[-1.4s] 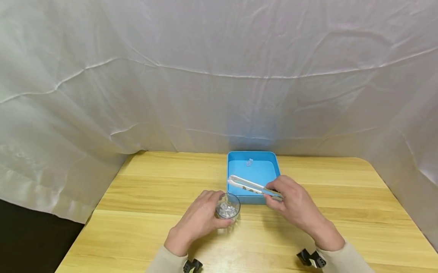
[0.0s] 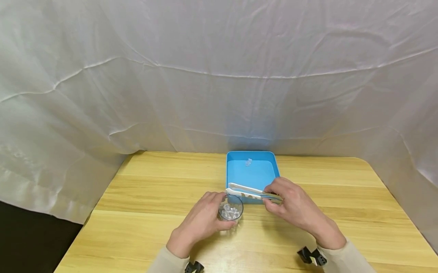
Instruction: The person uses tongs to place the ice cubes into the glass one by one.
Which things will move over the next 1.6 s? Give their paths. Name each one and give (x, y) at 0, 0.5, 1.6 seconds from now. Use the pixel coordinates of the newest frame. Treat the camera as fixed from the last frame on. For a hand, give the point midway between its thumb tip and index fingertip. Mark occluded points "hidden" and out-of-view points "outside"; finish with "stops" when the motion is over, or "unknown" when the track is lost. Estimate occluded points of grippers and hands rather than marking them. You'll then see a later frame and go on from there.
white-tipped metal tongs: (254, 193) (262, 176) hidden
right hand: (266, 198) (273, 184) unknown

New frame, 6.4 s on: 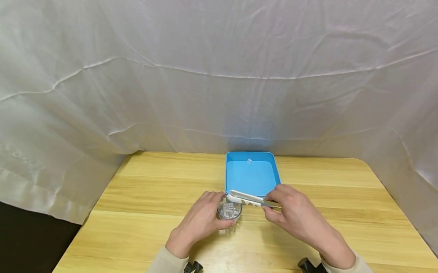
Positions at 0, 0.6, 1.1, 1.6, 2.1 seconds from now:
white-tipped metal tongs: (255, 201) (257, 192) (264, 181) (269, 177) hidden
right hand: (266, 207) (268, 199) (276, 189) (281, 184) unknown

